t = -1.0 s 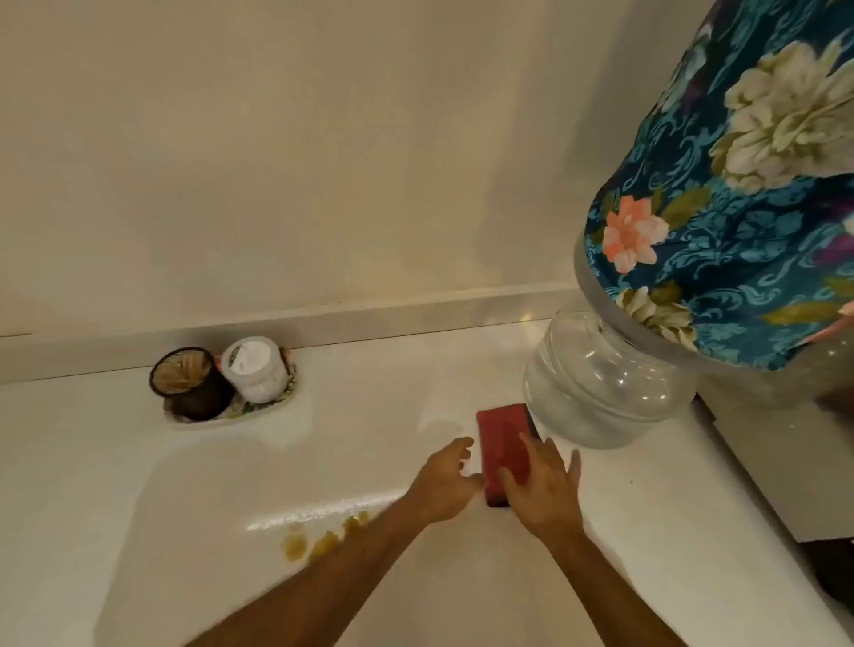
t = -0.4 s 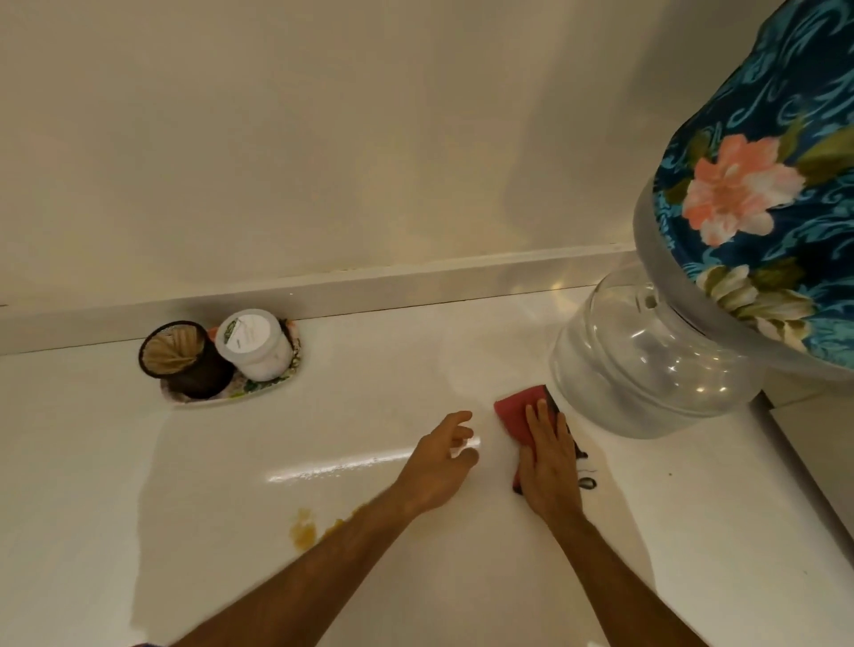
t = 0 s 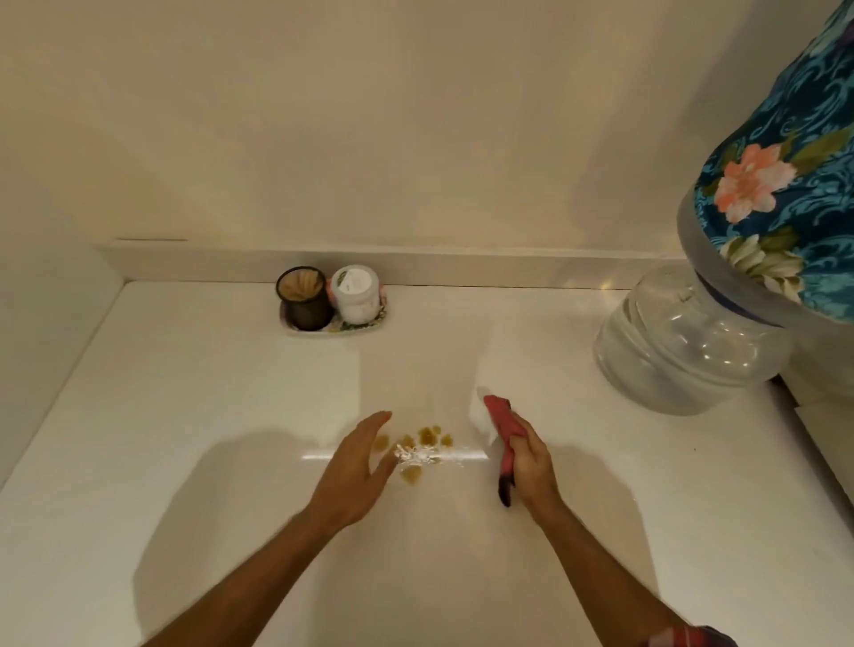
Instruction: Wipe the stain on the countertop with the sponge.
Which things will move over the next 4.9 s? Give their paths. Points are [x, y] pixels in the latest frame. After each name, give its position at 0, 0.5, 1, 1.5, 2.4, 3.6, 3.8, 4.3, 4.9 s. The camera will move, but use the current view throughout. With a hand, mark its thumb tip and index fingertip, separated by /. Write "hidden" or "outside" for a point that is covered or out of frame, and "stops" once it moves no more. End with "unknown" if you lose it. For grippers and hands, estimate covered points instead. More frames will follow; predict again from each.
red sponge cloth: [504, 442] [467, 418] [415, 459] [448, 442] [450, 447] [478, 431] [428, 415] [370, 550] [465, 517]
left hand: [396, 453]/[388, 415] [306, 492]/[290, 447] [305, 494]/[288, 448] [297, 494]/[287, 451] [303, 494]/[287, 452] [300, 488]/[284, 449] [300, 488]/[284, 449] [296, 497]/[277, 451] [311, 490]/[288, 450]
right hand: [511, 432]/[503, 409] [446, 423]/[457, 394] [406, 473]/[409, 439] [418, 444]/[437, 416] [430, 460]/[445, 424] [456, 442]/[472, 409] [403, 432]/[420, 397] [355, 587]/[355, 528] [473, 504]/[459, 485]

